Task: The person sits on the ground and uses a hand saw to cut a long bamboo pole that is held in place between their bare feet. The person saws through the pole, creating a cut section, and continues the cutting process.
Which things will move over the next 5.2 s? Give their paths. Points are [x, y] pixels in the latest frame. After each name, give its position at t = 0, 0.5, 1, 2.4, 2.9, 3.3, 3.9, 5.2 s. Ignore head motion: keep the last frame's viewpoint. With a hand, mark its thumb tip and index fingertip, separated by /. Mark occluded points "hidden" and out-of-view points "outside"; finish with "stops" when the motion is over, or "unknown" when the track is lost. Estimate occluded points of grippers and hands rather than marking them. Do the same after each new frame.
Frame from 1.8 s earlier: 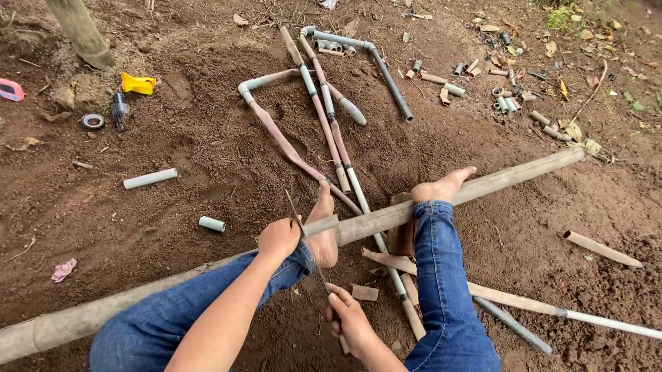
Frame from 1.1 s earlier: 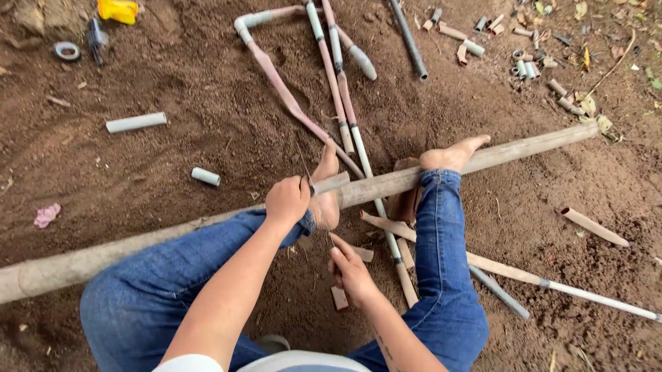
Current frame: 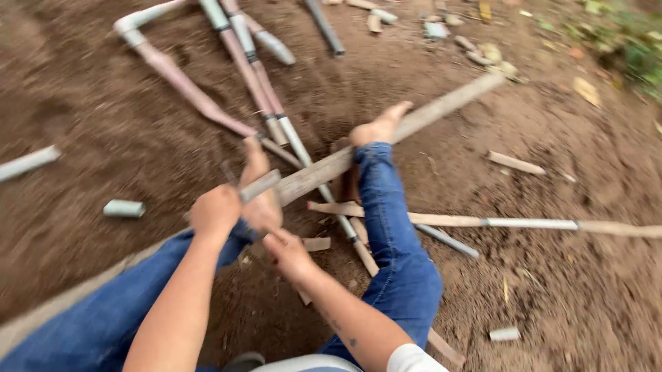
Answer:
thin hand saw blade: [251, 212] [249, 187] [242, 191] [253, 208] [254, 209] [260, 226] [260, 220] [247, 210]
right hand: [264, 239]/[263, 226] [274, 235]/[265, 218] [268, 236]/[259, 222] [282, 260]/[277, 241] [283, 256]/[278, 239] [289, 270]/[280, 254] [287, 261]/[280, 246] [275, 260]/[268, 240]

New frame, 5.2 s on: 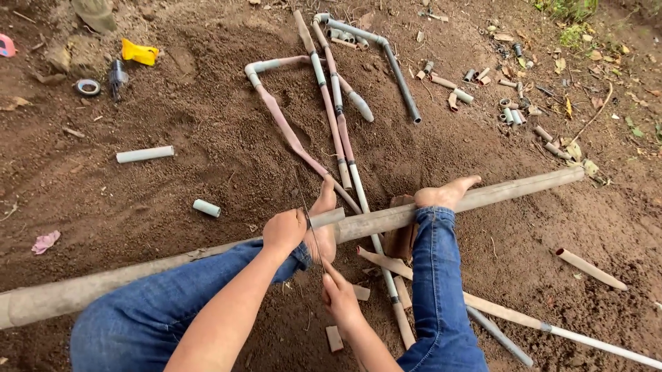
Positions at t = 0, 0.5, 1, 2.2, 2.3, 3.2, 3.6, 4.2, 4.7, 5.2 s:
thin hand saw blade: [310, 227] [318, 252] [312, 230] [315, 243] [317, 253] [313, 230] stops
right hand: [324, 279]/[321, 260] [330, 301]/[327, 282] [324, 273]/[320, 258] [326, 291]/[325, 272] [329, 305]/[325, 286] [327, 277]/[323, 261] [324, 266]/[320, 254] [327, 263]/[322, 250] [329, 265]/[323, 253] [330, 270]/[324, 258]

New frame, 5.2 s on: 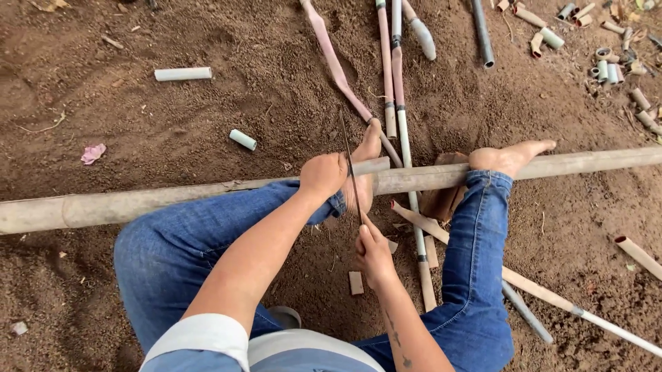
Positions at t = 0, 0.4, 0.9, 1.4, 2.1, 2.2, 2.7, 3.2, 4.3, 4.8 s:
thin hand saw blade: [353, 178] [356, 196] [354, 206] [356, 199] [350, 182] [349, 180] [342, 197] [339, 181] [337, 189] [349, 204]
short gray pipe piece: [363, 167] [364, 167] [363, 166] [362, 167] [360, 173] [359, 171] [347, 170] [333, 153] [338, 162] [353, 166]
left hand: [341, 155]/[337, 169] [341, 154]/[336, 174] [339, 153]/[333, 174] [341, 156]/[333, 173] [340, 161]/[332, 180] [338, 161]/[332, 182] [327, 172]/[320, 176] [314, 143]/[303, 161] [318, 158]/[310, 170] [333, 159]/[326, 174]
right hand: [364, 226]/[358, 212] [364, 249]/[361, 230] [362, 256]/[358, 237] [367, 250]/[362, 233] [360, 227]/[356, 215] [358, 226]/[355, 213] [348, 229]/[342, 214] [349, 240]/[344, 223] [353, 243]/[345, 226] [361, 255]/[356, 239]

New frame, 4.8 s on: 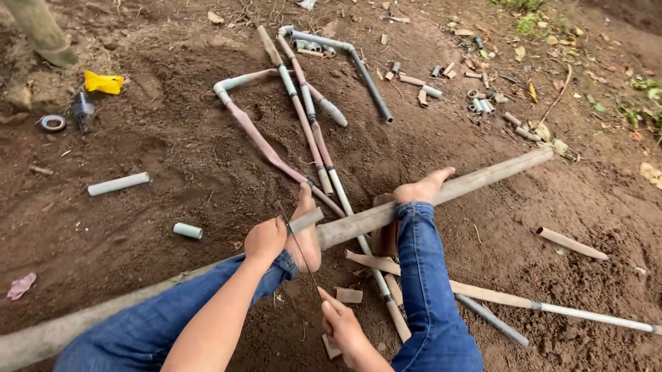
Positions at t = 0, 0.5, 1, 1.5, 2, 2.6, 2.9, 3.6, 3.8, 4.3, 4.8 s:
thin hand saw blade: [303, 258] [304, 256] [303, 249] [301, 245] [298, 235] [302, 249] [301, 244] [299, 238] [311, 269] [307, 258] [305, 251]
right hand: [324, 304]/[318, 290] [324, 304]/[318, 290] [321, 297]/[316, 282] [319, 293]/[313, 279] [315, 280]/[310, 267] [318, 297]/[312, 282] [318, 285]/[311, 273] [316, 283]/[310, 271] [328, 315]/[320, 299] [326, 308]/[320, 293] [322, 291]/[316, 279]

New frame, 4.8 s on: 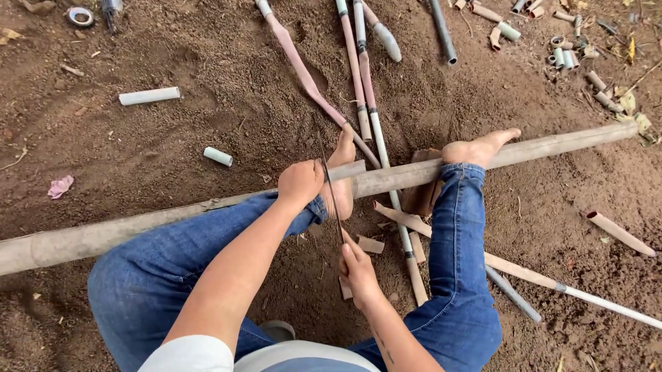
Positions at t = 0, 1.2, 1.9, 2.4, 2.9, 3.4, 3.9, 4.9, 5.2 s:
thin hand saw blade: [333, 202] [336, 218] [330, 190] [330, 189] [332, 193] [338, 200] [341, 205] [338, 213] [332, 188]
right hand: [346, 245]/[340, 231] [347, 270]/[341, 253] [343, 235]/[336, 222] [342, 238]/[337, 224] [345, 243]/[339, 230] [350, 247]/[343, 232] [352, 250]/[345, 236] [350, 266]/[346, 250] [343, 234]/[339, 222]

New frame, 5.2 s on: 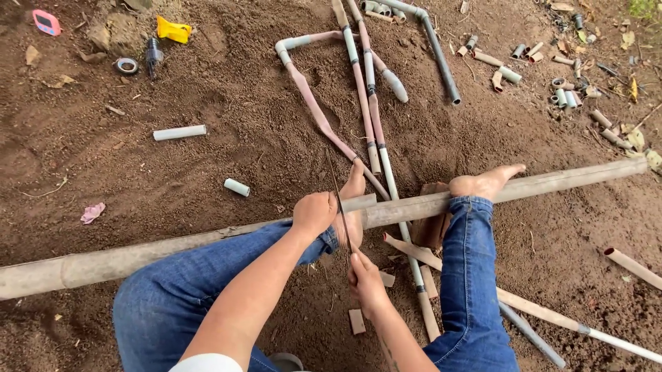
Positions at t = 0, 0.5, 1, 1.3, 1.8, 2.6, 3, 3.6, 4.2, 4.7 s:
thin hand saw blade: [341, 212] [342, 215] [343, 236] [347, 238] [343, 219] [343, 220] [347, 246] [349, 243] [352, 236] [355, 233]
right hand: [353, 256]/[349, 245] [353, 257]/[347, 246] [353, 289]/[350, 273] [364, 290]/[355, 276] [356, 271]/[351, 258] [357, 266]/[340, 278] [357, 292]/[344, 306] [363, 290]/[346, 303] [366, 283]/[350, 297] [370, 283]/[350, 296]

